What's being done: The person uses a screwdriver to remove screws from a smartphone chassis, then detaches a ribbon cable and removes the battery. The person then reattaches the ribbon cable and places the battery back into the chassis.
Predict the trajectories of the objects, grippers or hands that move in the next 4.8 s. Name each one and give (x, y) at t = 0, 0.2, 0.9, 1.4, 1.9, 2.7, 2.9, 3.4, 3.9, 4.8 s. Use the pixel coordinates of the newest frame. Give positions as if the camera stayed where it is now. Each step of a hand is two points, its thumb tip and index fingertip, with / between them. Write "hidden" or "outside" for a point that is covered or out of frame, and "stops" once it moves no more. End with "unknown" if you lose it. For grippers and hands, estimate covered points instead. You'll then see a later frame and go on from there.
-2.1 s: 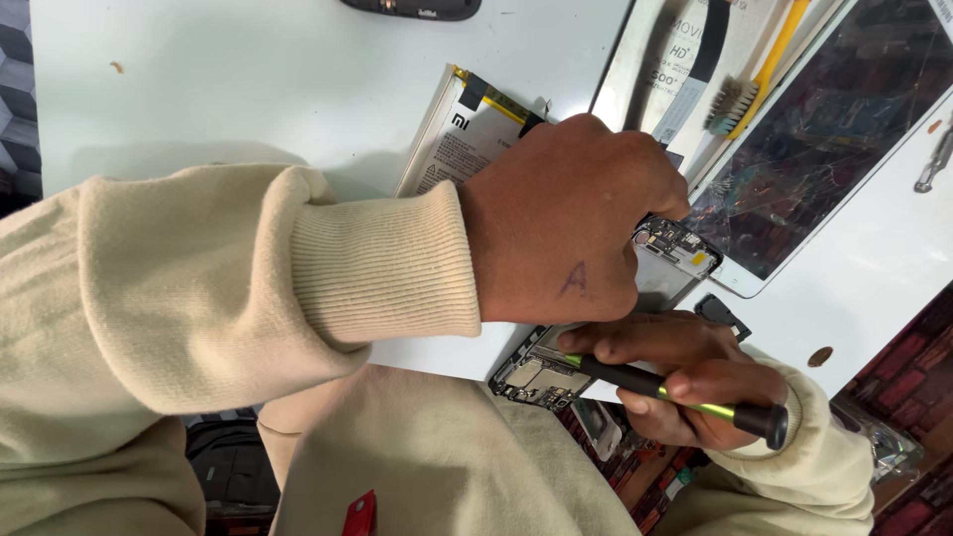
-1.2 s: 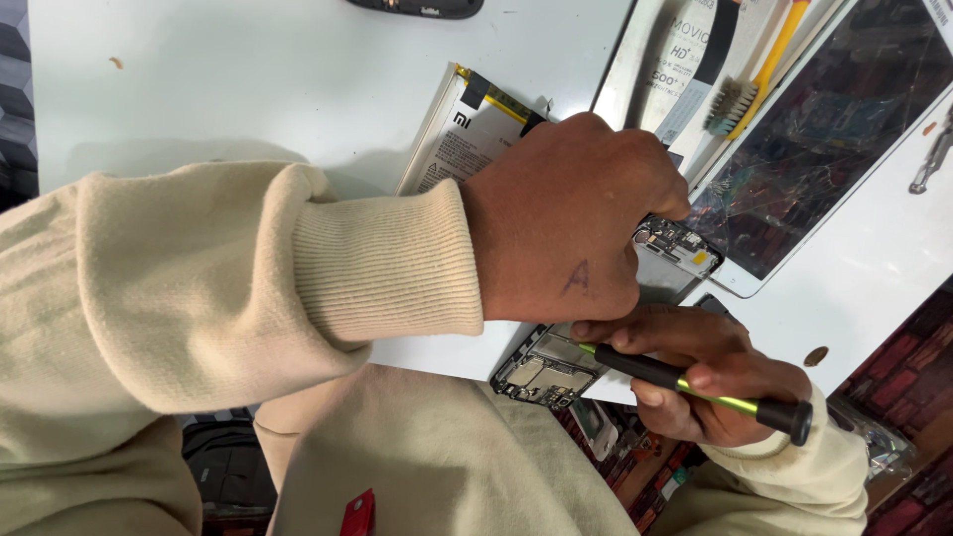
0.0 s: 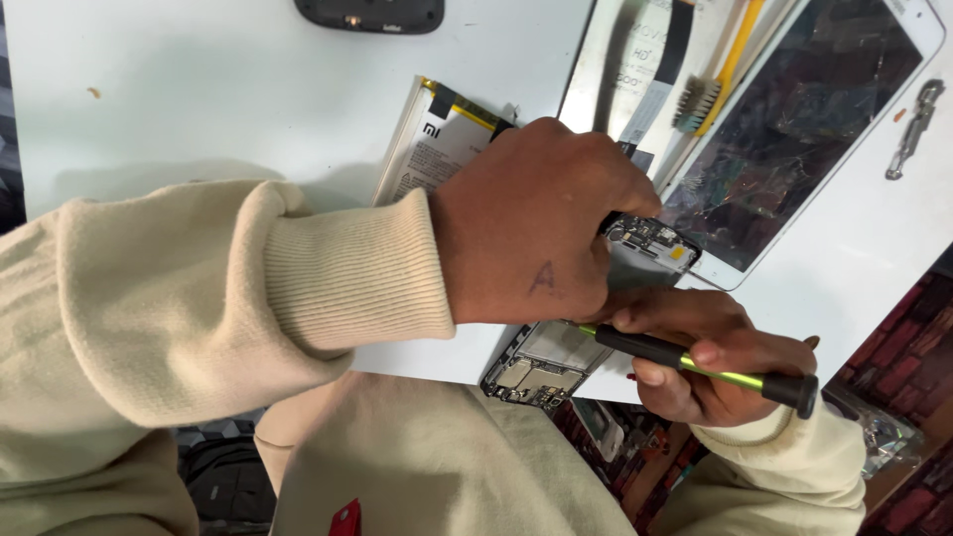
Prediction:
open smartphone chassis: (596, 310) (612, 311) (651, 306) (672, 275) (679, 268) (679, 270) (676, 268) (677, 276) (662, 291) (657, 303)
green and black screwdriver: (688, 360) (700, 362) (752, 328) (780, 278) (787, 265) (812, 258) (808, 256) (815, 262) (853, 264) (872, 264)
left hand: (583, 264)/(638, 214) (599, 245)/(659, 206) (634, 197)/(712, 161) (598, 249)/(763, 124) (594, 253)/(764, 121) (612, 247)/(759, 127) (609, 247)/(755, 126) (621, 247)/(768, 129) (641, 242)/(754, 151) (637, 246)/(730, 178)
right hand: (645, 370)/(709, 339) (654, 370)/(710, 341) (718, 338)/(783, 310) (746, 291)/(817, 262) (749, 275)/(831, 246) (772, 266)/(854, 241) (772, 262)/(852, 237) (784, 265)/(864, 242) (819, 272)/(902, 246) (831, 269)/(932, 241)

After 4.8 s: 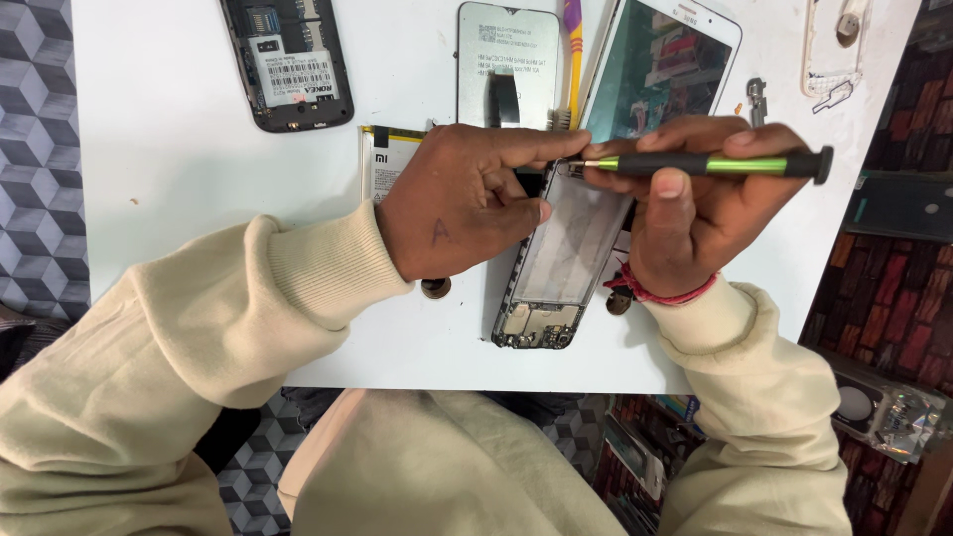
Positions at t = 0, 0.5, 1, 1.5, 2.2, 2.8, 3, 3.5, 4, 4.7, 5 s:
open smartphone chassis: (563, 249) (563, 251) (564, 253) (564, 259) (559, 262) (559, 264) (559, 264) (559, 267) (556, 270) stops
green and black screwdriver: (695, 164) (694, 166) (698, 168) (714, 161) (702, 170) (700, 171) (700, 171) (701, 175) stops
left hand: (532, 207)/(579, 135) (533, 205)/(576, 137) (539, 207)/(580, 137) (542, 205)/(578, 156) (541, 192)/(576, 155) (539, 194)/(573, 157) (540, 195)/(573, 157) (538, 196)/(571, 166) (539, 187)/(569, 172) stops
right hand: (667, 176)/(729, 134) (671, 173)/(731, 137) (676, 178)/(735, 138) (693, 170)/(745, 138) (681, 179)/(732, 142) (679, 181)/(729, 144) (679, 182)/(729, 144) (680, 186)/(727, 151) (678, 191)/(729, 153) (675, 198)/(729, 153) (675, 198)/(729, 153)

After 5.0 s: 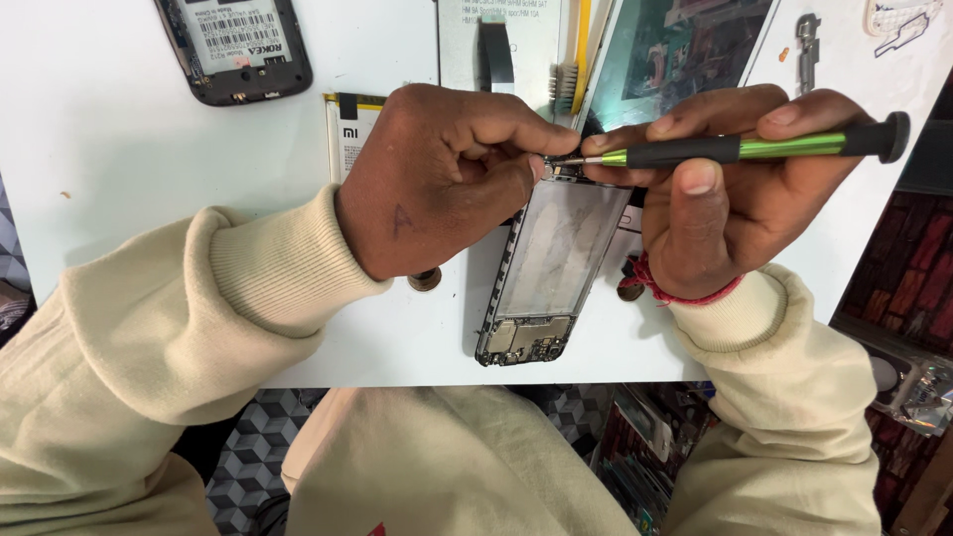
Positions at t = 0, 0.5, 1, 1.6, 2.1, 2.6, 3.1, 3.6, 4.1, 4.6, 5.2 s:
green and black screwdriver: (730, 149) (730, 151) (727, 151) (731, 146) (725, 121) (728, 154) (726, 128) (727, 132) (733, 138) (726, 138) (726, 130)
left hand: (529, 165)/(565, 147) (530, 165)/(569, 147) (531, 165)/(570, 147) (528, 167)/(570, 151) (533, 169)/(568, 151) (534, 165)/(568, 146) (539, 173)/(569, 152) (533, 168)/(559, 163) (523, 173)/(564, 160) (523, 173)/(566, 164) (525, 175)/(569, 167)
right hand: (697, 172)/(767, 116) (691, 179)/(765, 121) (688, 180)/(762, 124) (697, 173)/(766, 118) (700, 144)/(756, 83) (679, 174)/(758, 121) (687, 153)/(746, 112) (685, 159)/(748, 116) (706, 154)/(763, 102) (698, 158)/(755, 103) (701, 149)/(753, 108)

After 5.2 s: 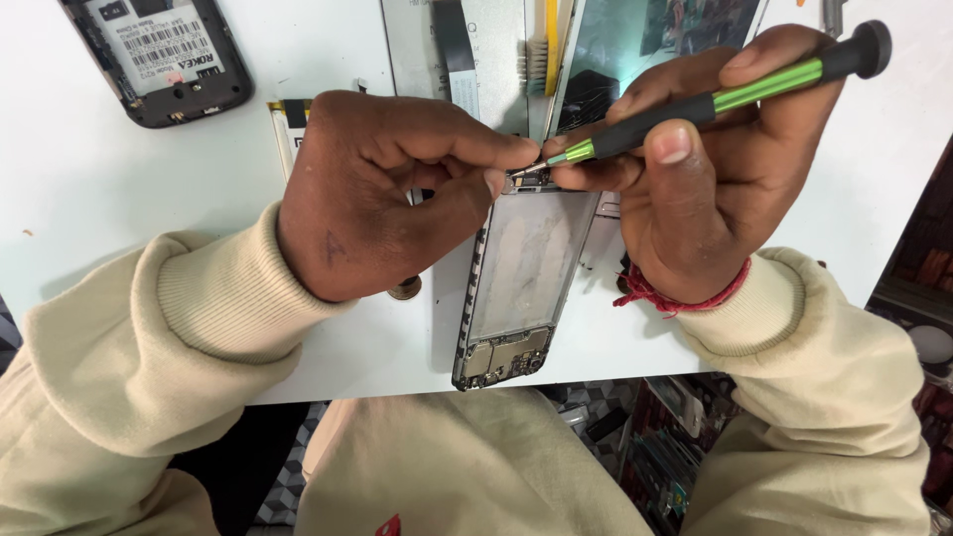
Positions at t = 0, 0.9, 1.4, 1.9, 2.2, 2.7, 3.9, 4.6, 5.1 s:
open smartphone chassis: (524, 274) (499, 267) (494, 270) (492, 270) (496, 268) (507, 262) (507, 247) (508, 244) (505, 236)
green and black screwdriver: (701, 107) (653, 237) (658, 223) (656, 222) (663, 222) (757, 197) (761, 71) (771, 69) (771, 69)
left hand: (483, 176)/(528, 163) (471, 171)/(510, 158) (462, 174)/(496, 170) (464, 175)/(494, 173) (453, 182)/(486, 181) (462, 170)/(503, 159) (425, 169)/(488, 123) (426, 182)/(496, 107) (417, 164)/(489, 94)
right hand: (674, 132)/(732, 78) (584, 243)/(657, 211) (600, 242)/(661, 195) (591, 237)/(663, 198) (597, 240)/(668, 199) (706, 209)/(800, 164) (683, 138)/(711, 97) (553, 283)/(568, 260) (487, 359)/(492, 334)

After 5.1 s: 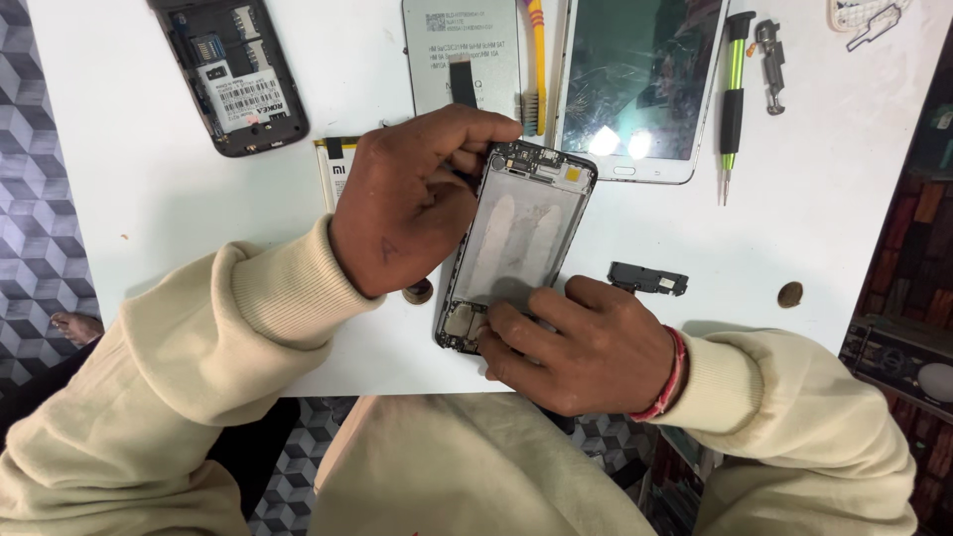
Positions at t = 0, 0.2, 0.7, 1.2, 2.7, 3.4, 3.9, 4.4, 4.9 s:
open smartphone chassis: (515, 249) (514, 266) (520, 307) (525, 294) (530, 305) (532, 308) (533, 310) (531, 310) (523, 296)
left hand: (440, 186)/(502, 128) (449, 187)/(505, 135) (476, 177)/(507, 160) (480, 172)/(506, 163) (488, 222)/(480, 224) (488, 221)/(487, 234) (470, 237)/(487, 237) (456, 196)/(495, 196) (449, 177)/(483, 178)
right hand: (498, 360)/(503, 337) (495, 362)/(504, 349) (505, 401)/(500, 377) (524, 405)/(523, 369) (551, 224)/(537, 213) (551, 220)/(547, 214) (540, 237)/(531, 234) (554, 231)/(532, 225) (573, 263)/(541, 262)

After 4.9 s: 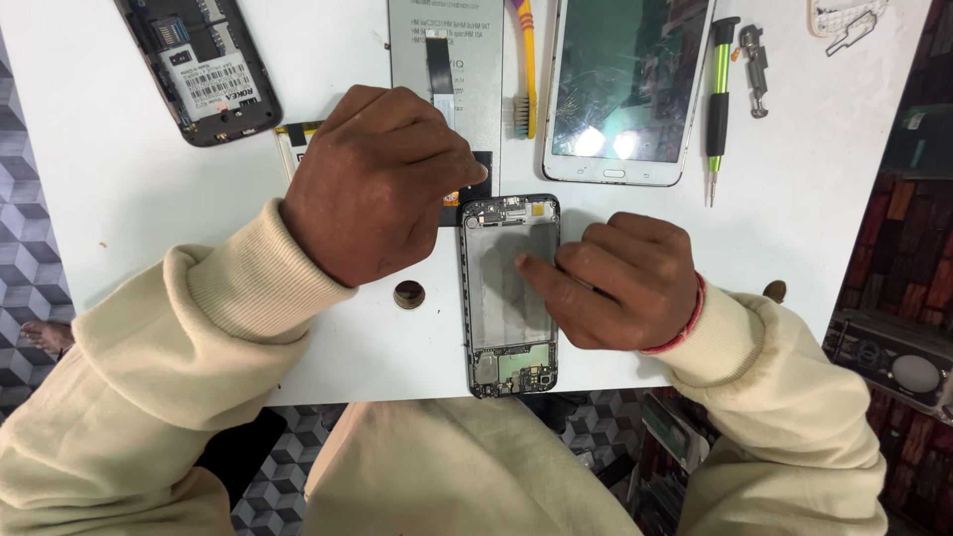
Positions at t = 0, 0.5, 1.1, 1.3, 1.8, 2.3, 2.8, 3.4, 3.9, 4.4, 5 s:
small black speaker module: (628, 281) (628, 281) (628, 281) (628, 281) (628, 281) (628, 281) (621, 286) (542, 194) (544, 195) (528, 197) (526, 220)
left hand: (432, 176)/(467, 177) (427, 169)/(484, 159) (416, 163)/(463, 157) (415, 164)/(467, 157) (413, 172)/(460, 162) (415, 163)/(460, 161) (419, 168)/(466, 164) (436, 191)/(469, 175) (467, 217)/(477, 175) (462, 207)/(475, 175) (463, 210)/(461, 191)
right hand: (558, 261)/(526, 261) (547, 496)/(520, 490) outside outside outside (679, 455)/(678, 464) (623, 279)/(639, 261) (582, 189)/(581, 182) (590, 196)/(573, 189) (555, 215)/(548, 193) (577, 218)/(560, 218)

